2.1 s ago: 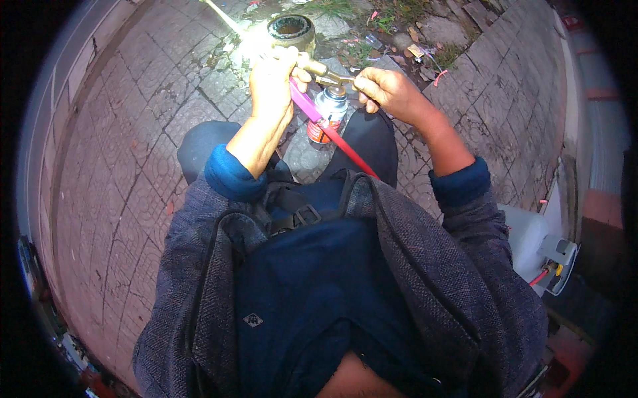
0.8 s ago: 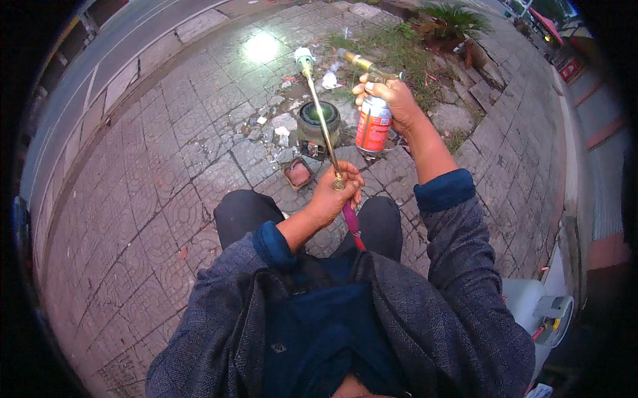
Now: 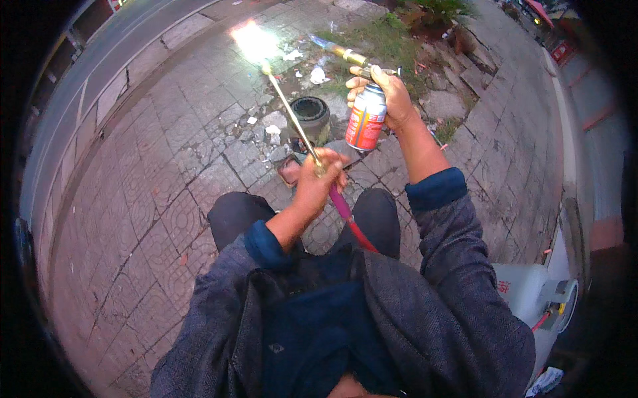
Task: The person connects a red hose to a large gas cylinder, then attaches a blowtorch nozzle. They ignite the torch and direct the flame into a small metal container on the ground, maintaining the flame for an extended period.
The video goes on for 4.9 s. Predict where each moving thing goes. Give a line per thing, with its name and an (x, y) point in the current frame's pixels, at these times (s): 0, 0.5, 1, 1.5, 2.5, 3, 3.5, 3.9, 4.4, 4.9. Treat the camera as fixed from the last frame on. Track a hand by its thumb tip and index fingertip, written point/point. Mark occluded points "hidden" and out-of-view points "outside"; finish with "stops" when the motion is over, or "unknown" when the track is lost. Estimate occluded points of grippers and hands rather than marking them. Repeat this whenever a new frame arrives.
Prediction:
long gas torch with pink handle and red hose: (318, 163) (317, 162) (305, 158) (302, 156) (302, 155) (304, 156) (302, 154) (292, 152) (304, 155) (311, 154)
orange butane canister with brass torch head: (367, 116) (358, 133) (350, 129) (348, 130) (348, 135) (348, 135) (378, 136) (455, 225) (439, 213) (425, 153)
left hand: (341, 165)/(336, 156) (345, 159)/(334, 139) (332, 154)/(320, 136) (329, 153)/(318, 136) (326, 151)/(317, 138) (328, 150)/(320, 139) (329, 154)/(311, 135) (316, 150)/(303, 139) (300, 141)/(314, 143) (307, 140)/(323, 143)
right hand: (370, 71)/(351, 71) (385, 91)/(362, 82) (394, 92)/(391, 84) (400, 90)/(385, 91) (394, 129)/(399, 103) (399, 122)/(395, 113) (420, 126)/(413, 126) (472, 212)/(469, 217) (444, 191)/(446, 192) (403, 180)/(407, 174)

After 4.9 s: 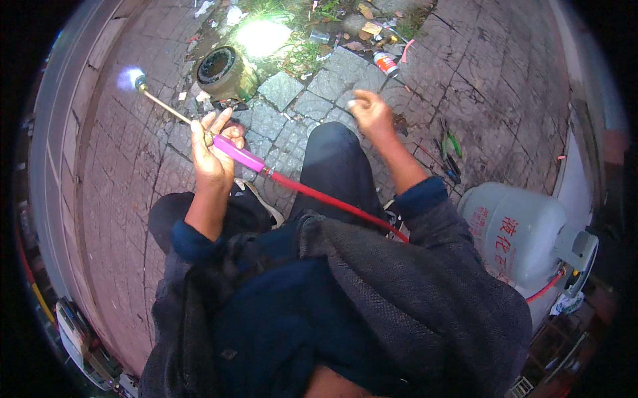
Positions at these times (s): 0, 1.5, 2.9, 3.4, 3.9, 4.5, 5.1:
long gas torch with pink handle and red hose: (204, 135) (296, 21) (310, 61) (322, 61) (314, 62) (307, 65) (308, 64)
left hand: (191, 125)/(214, 114) (214, 104)/(214, 85) (284, 152)/(282, 131) (295, 141)/(291, 121) (302, 149)/(298, 128) stops
right hand: (350, 106)/(356, 95) (311, 42)/(326, 32) (318, 75)/(328, 66) (329, 72)/(340, 70) (318, 72)/(328, 66) (312, 74)/(322, 64) (313, 74)/(323, 66)

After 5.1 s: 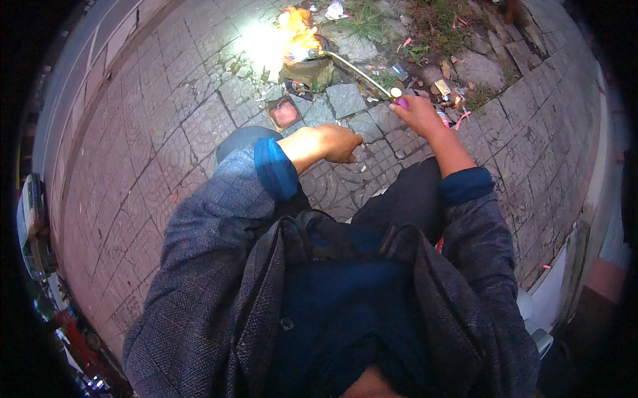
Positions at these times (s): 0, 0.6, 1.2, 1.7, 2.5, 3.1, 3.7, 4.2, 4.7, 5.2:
long gas torch with pink handle and red hose: (391, 97) (390, 97) (388, 96) (406, 101) stops
right hand: (392, 108)/(401, 104) (391, 108)/(400, 104) (389, 106)/(396, 101) (407, 113)/(415, 109) stops

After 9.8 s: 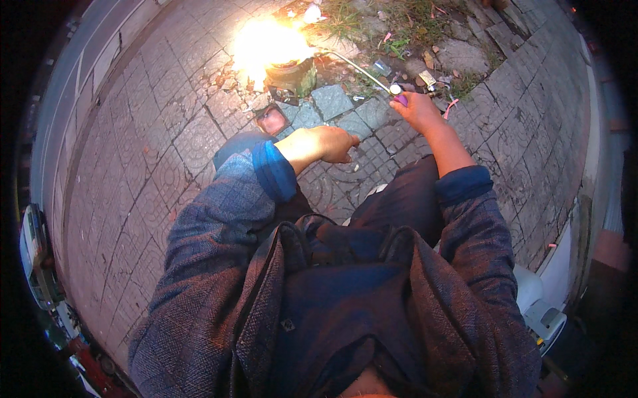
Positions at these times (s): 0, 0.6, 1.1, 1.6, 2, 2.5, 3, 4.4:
long gas torch with pink handle and red hose: (391, 94) (387, 96) (382, 95) (362, 85) (364, 75) (363, 74) (367, 77) (388, 93)
left hand: (346, 161)/(355, 145) (345, 161)/(354, 145) (345, 161)/(354, 144) (328, 163)/(334, 146) (320, 163)/(326, 145) (341, 169)/(353, 144) (341, 163)/(349, 144) (340, 165)/(350, 150)
right hand: (392, 104)/(401, 102) (389, 106)/(396, 104) (384, 106)/(392, 104) (365, 96)/(374, 93) (364, 85)/(374, 83) (365, 84)/(372, 82) (369, 87)/(381, 84) (386, 104)/(398, 101)

